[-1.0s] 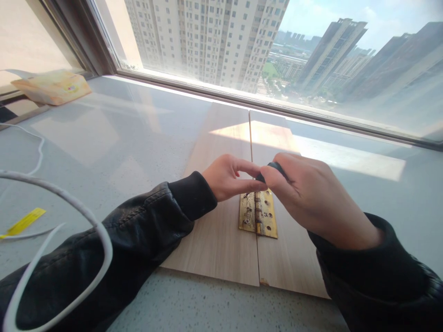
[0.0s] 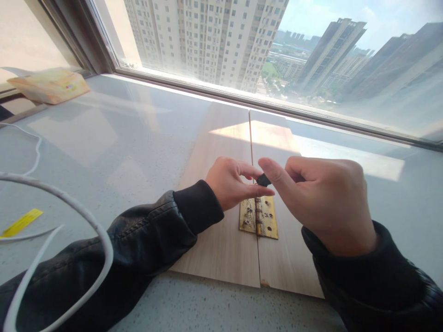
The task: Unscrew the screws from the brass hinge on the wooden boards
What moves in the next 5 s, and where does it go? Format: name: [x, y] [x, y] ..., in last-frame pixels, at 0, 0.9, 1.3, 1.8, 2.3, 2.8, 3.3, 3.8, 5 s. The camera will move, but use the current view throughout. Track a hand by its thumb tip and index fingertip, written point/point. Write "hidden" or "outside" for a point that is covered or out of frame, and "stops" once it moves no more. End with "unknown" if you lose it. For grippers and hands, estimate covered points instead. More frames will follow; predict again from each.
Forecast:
black-handled screwdriver: [265, 180] [269, 182] [275, 184] [270, 184] [268, 180] [277, 185] [271, 186] [275, 185] [269, 181]
left hand: [279, 195]/[268, 185] [277, 196]/[273, 184] [275, 199]/[281, 195] [278, 197]/[277, 184] [278, 195]/[269, 186] [275, 196]/[285, 193] [279, 201]/[277, 188] [275, 203]/[275, 192] [278, 195]/[271, 181]
right hand: [264, 165]/[304, 192] [269, 166]/[307, 193] [269, 184]/[291, 197] [272, 172]/[311, 198] [267, 169]/[309, 195] [276, 188]/[300, 203] [274, 172]/[314, 201] [277, 192]/[279, 194] [269, 169]/[306, 196]

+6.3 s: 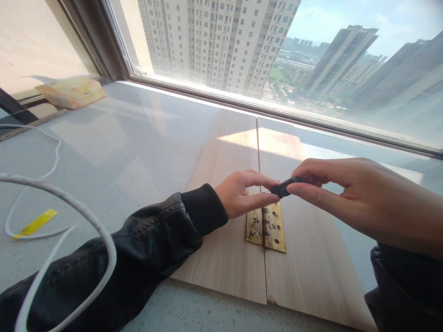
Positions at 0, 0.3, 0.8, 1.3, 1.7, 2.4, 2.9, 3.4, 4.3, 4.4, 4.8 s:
black-handled screwdriver: [282, 189] [275, 185] [283, 188] [278, 188] [272, 187] [269, 185] [294, 186] [273, 198] [273, 196] [270, 198] [273, 203]
left hand: [280, 200]/[282, 192] [281, 199]/[264, 191] [281, 201]/[278, 190] [247, 164]/[251, 171] [230, 162]/[229, 167] stops
right hand: [287, 187]/[294, 194] [268, 181]/[307, 200] [270, 193]/[282, 190] [277, 190]/[273, 191] [271, 179]/[259, 171] [278, 184]/[265, 169] [304, 155]/[316, 187] [254, 198]/[271, 210] [250, 200]/[259, 202] [249, 198]/[268, 207] [259, 202]/[263, 208]

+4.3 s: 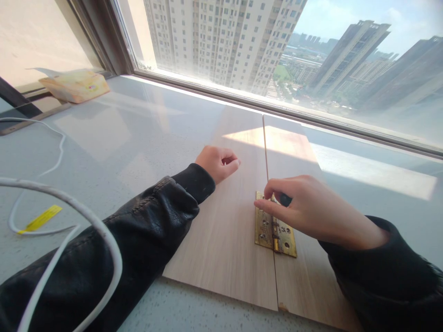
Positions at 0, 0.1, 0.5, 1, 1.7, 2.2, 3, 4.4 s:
black-handled screwdriver: [284, 198] [281, 200] [283, 206] [316, 191] [318, 178] [309, 177] [316, 218] hidden
small metal screw: hidden hidden hidden [284, 201] [287, 181] [282, 181] stops
right hand: [259, 202]/[269, 204] [258, 200]/[278, 210] [268, 204]/[273, 210] [283, 199]/[281, 200] [293, 180]/[295, 182] [287, 179]/[285, 178] [309, 199]/[304, 213] [306, 244]/[310, 269]

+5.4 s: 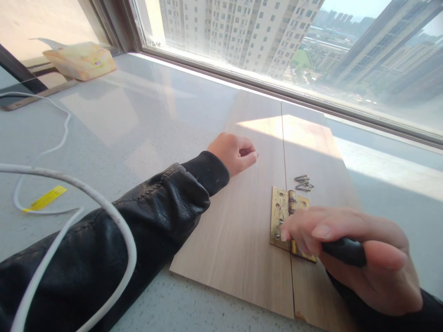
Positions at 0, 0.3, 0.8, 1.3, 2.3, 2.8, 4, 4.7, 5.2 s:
black-handled screwdriver: [329, 245] [337, 240] [327, 240] [325, 243] [330, 237] [340, 243] [336, 238] [358, 263] [344, 238]
right hand: [392, 249]/[317, 238] [408, 271]/[313, 250] [389, 261]/[329, 234] [376, 278]/[327, 237] [409, 262]/[325, 230] outside/[331, 242] [422, 294]/[327, 236] [418, 232]/[342, 280] outside/[333, 240]

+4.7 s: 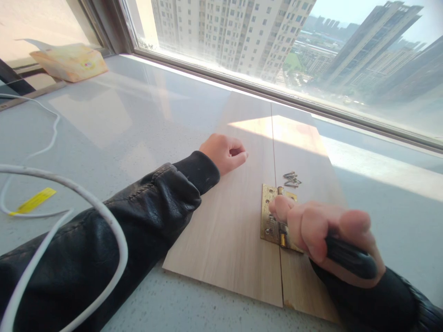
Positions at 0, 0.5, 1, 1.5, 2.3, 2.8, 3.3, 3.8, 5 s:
black-handled screwdriver: [331, 247] [320, 226] [318, 227] [351, 222] [283, 226] [365, 216] [327, 208] [308, 233] [391, 217]
right hand: [377, 216]/[319, 264] [408, 281]/[312, 229] [440, 297]/[319, 220] [308, 221]/[315, 225] [280, 224]/[287, 235] [414, 205]/[341, 207] [376, 190]/[323, 212] [350, 273]/[300, 223] [325, 203]/[328, 219]

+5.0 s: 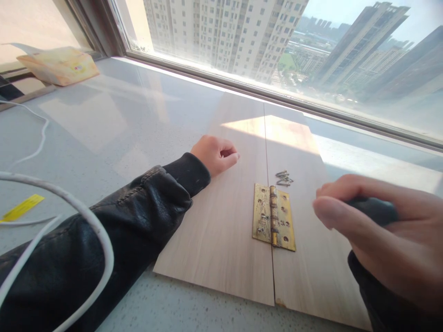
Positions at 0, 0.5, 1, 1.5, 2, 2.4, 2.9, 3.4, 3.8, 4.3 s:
black-handled screwdriver: [367, 212] [277, 224] [274, 229] [283, 223] [281, 229] [283, 227] [284, 237] [284, 235] [318, 182] [313, 178]
small metal screw: [264, 217] hidden hidden hidden hidden hidden hidden hidden [284, 177] [283, 175]
right hand: [306, 201]/[313, 217] [268, 216]/[282, 232] [284, 226]/[279, 235] [265, 216]/[288, 229] [277, 225]/[276, 229] [265, 217]/[284, 230] [289, 226]/[266, 228] [277, 226]/[268, 233] [290, 179]/[289, 179] [292, 173]/[292, 172]

